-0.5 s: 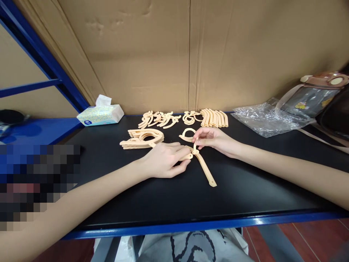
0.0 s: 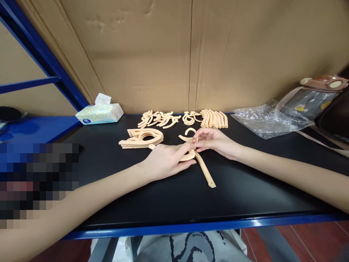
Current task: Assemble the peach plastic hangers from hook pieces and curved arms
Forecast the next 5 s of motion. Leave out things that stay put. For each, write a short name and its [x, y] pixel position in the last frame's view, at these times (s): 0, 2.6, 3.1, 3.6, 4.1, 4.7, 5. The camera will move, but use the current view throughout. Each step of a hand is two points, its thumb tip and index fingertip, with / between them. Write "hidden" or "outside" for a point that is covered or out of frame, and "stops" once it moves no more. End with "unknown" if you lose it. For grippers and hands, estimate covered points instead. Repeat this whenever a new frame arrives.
left hand: [193, 161]/[193, 148] [193, 163]/[193, 159] [192, 164]/[192, 160] [193, 161]/[191, 159] [190, 160]/[192, 157] [191, 162]/[196, 159] [190, 164]/[196, 149]

